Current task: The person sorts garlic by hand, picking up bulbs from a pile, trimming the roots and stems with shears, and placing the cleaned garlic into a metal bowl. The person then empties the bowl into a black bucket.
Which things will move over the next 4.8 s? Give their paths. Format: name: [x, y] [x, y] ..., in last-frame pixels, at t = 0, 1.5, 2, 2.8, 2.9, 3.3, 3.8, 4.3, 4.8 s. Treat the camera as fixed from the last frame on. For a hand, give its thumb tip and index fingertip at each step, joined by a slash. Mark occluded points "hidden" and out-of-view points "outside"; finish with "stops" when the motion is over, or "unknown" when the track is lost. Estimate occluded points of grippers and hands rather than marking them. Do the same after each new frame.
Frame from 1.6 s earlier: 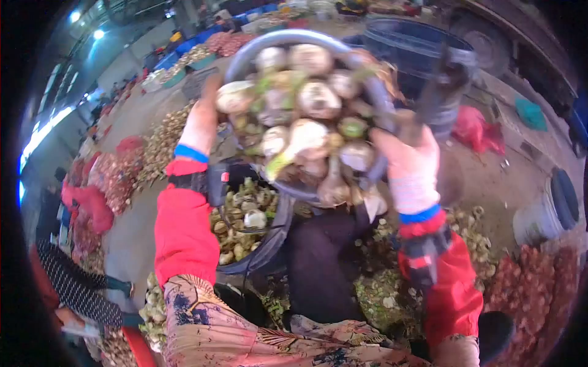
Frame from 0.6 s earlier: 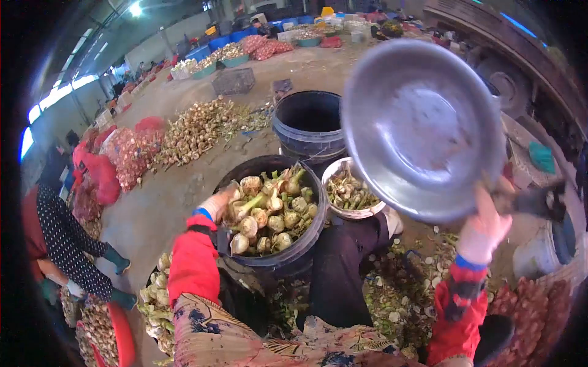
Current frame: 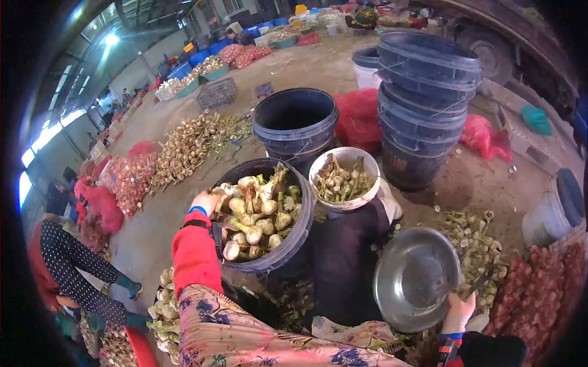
metal bowl: [417, 279] [402, 272] [407, 270] stops
wooden-handled trimming knife: [478, 281] hidden [484, 314] [455, 304] [451, 305] [427, 308] [451, 309] [432, 311] hidden
garlic bulb: hidden hidden hidden [456, 286] [454, 288] [445, 298] [446, 278] [461, 285] [268, 178]
left hand: [219, 195]/[204, 190] [269, 165]/[264, 159] [454, 251]/[455, 243] [455, 300]/[461, 281] [451, 301]/[462, 283] [446, 309]/[451, 293] [450, 293]/[450, 272] [458, 283]/[464, 278] [256, 176]/[276, 171]
right hand: [452, 294]/[460, 282] [411, 305]/[415, 303] [477, 305]/[475, 300] [455, 312]/[459, 308] [451, 312]/[455, 307] [436, 319]/[438, 315] [444, 312]/[448, 309] [430, 314]/[434, 308] [428, 313]/[434, 304]

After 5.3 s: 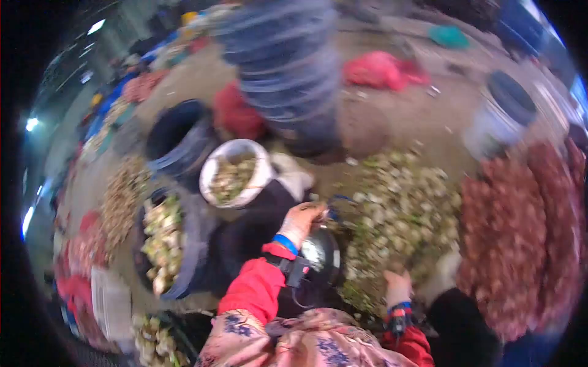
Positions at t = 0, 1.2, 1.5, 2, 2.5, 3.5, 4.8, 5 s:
wooden-handled trimming knife: hidden [424, 263] [425, 262] [442, 263] [441, 292] [437, 266] [371, 276] [415, 265]
garlic bulb: hidden hidden [375, 222] [359, 202] hidden hidden hidden hidden
garlic bulb: hidden hidden hidden hidden hidden [369, 196] [373, 280] [362, 269]
left hand: [321, 206]/[322, 207] [373, 223]/[365, 213] [373, 224]/[374, 221] [356, 209]/[363, 203] [322, 210]/[324, 213] [375, 213]/[376, 209] [376, 304]/[376, 267] [367, 294]/[368, 257]
right hand: [388, 273]/[391, 265] [401, 265]/[403, 262] [404, 262]/[405, 259] [418, 258]/[419, 250] [420, 285]/[421, 269] [417, 263]/[416, 259] [383, 291]/[382, 281] [405, 279]/[408, 273]

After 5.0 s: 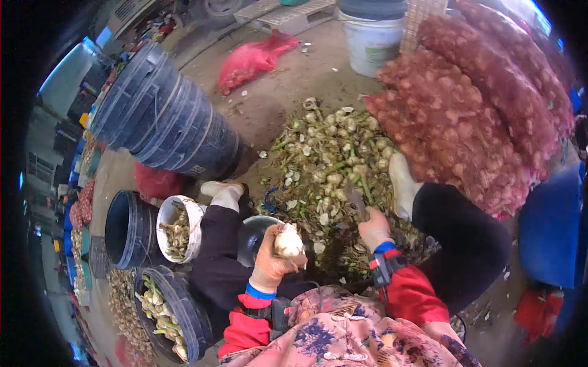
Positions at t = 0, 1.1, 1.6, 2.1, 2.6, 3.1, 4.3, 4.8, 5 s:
wooden-handled trimming knife: [359, 206] [363, 210] [374, 201] [314, 233] [315, 245] [318, 240] [369, 200] [366, 196] [335, 223]
garlic bulb: hidden hidden [331, 175] [307, 217] [307, 237] [278, 221] hidden hidden hidden
garlic bulb: hidden hidden hidden hidden hidden hidden hidden [342, 207] [317, 223]
left hand: [306, 261]/[290, 229] [288, 241]/[275, 224] [339, 180]/[328, 179] [321, 232]/[308, 205] [323, 252]/[303, 226] [281, 230]/[282, 212] [342, 175]/[338, 166] [308, 237]/[308, 215] [325, 236]/[318, 211]
right hand: [359, 223]/[358, 216] [348, 222]/[350, 217] [353, 207]/[355, 204] [329, 234]/[330, 227] [337, 242]/[335, 236] [326, 238]/[324, 229] [350, 211]/[351, 206] [347, 209]/[342, 203] [325, 230]/[323, 220]

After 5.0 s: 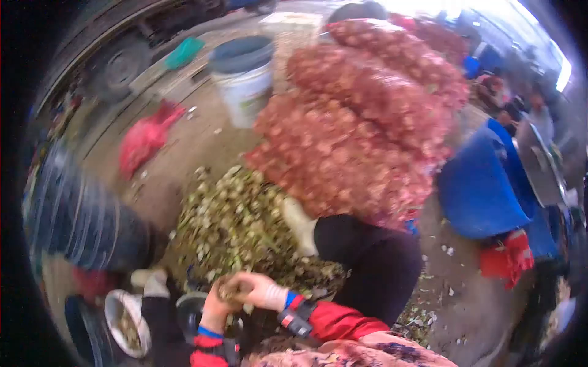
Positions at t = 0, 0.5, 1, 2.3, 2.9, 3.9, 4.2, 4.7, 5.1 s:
wooden-handled trimming knife: [241, 287] [229, 314] [261, 286] [272, 255] [275, 251] [239, 302] [252, 270] [266, 279] [268, 256]
garlic bulb: [228, 291] [219, 302] [219, 308] hidden hidden hidden hidden hidden hidden
garlic bulb: hidden hidden hidden hidden [241, 270] [224, 300] [204, 301] [199, 300] hidden
left hand: [240, 300]/[227, 278] [231, 310]/[216, 289] [239, 318]/[213, 296] [233, 255]/[229, 249] [242, 268]/[236, 255] [235, 307]/[224, 292] [219, 306]/[200, 290] [207, 305]/[198, 289] [229, 273]/[223, 263]
right hand: [235, 295]/[230, 287] [250, 310]/[245, 305] [269, 291]/[267, 287] [257, 272]/[258, 266] [259, 268]/[260, 264] [256, 292]/[253, 289] [254, 278]/[253, 271] [267, 284]/[266, 279] [257, 273]/[258, 268]

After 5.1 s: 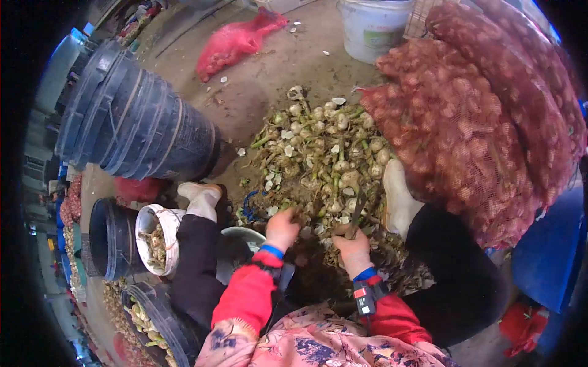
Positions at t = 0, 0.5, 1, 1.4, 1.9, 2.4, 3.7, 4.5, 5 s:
wooden-handled trimming knife: [354, 223] [346, 225] [285, 269] [299, 266] [299, 263] [347, 226] [317, 245] [300, 266] [304, 260]
garlic bulb: hidden [300, 211] [284, 254] [288, 267] [242, 249] [256, 251] hidden hidden hidden
garlic bulb: hidden hidden hidden hidden hidden hidden [287, 252] [290, 266] [253, 255]
left hand: [299, 223]/[295, 208] [308, 226]/[295, 195] [299, 264]/[284, 243] [307, 285]/[282, 258] [241, 258]/[251, 238] [267, 262]/[252, 243] [297, 265]/[287, 234] [306, 283]/[285, 259] [251, 260]/[260, 242]
right hand: [334, 237]/[336, 232] [328, 238]/[331, 230] [311, 271]/[309, 264] [320, 265]/[319, 256] [304, 267]/[304, 258] [332, 247]/[334, 239] [300, 267]/[295, 254] [322, 266]/[320, 257] [307, 268]/[307, 257]

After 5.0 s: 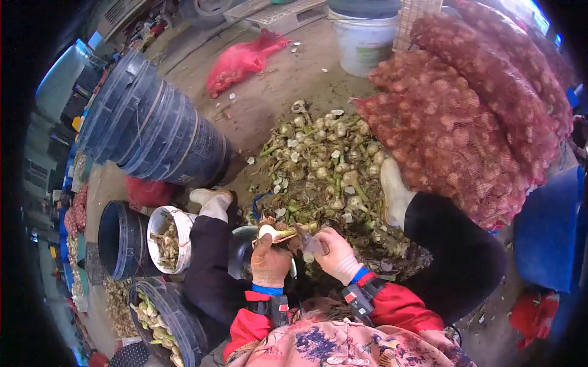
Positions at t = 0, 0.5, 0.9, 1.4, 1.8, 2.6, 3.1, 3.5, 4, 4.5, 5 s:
wooden-handled trimming knife: [312, 243] [371, 212] [378, 205] [326, 225] [293, 260] [356, 223] [307, 248] [373, 211] [374, 204] [356, 207] [397, 209]
garlic bulb: [267, 234] [281, 260] hidden hidden hidden hidden hidden hidden hidden hidden hidden
garlic bulb: hidden hidden hidden [296, 222] [292, 244] [261, 257] [269, 239] [274, 251] hidden hidden hidden
left hand: [265, 236]/[273, 223] [275, 245]/[266, 233] [338, 203]/[339, 199] [306, 232]/[297, 209] [307, 255]/[292, 234] [284, 264]/[257, 237] [259, 239]/[272, 227] [284, 249]/[268, 230] [336, 197]/[324, 190] [311, 222]/[311, 208] [339, 212]/[343, 199]
right hand: [315, 250]/[315, 240] [349, 224]/[353, 218] [351, 216]/[355, 212] [326, 236]/[327, 227] [315, 259]/[313, 253] [344, 235]/[345, 229] [312, 246]/[311, 237] [348, 225]/[353, 218] [347, 218]/[350, 212] [334, 216]/[335, 209] [370, 209]/[367, 205]

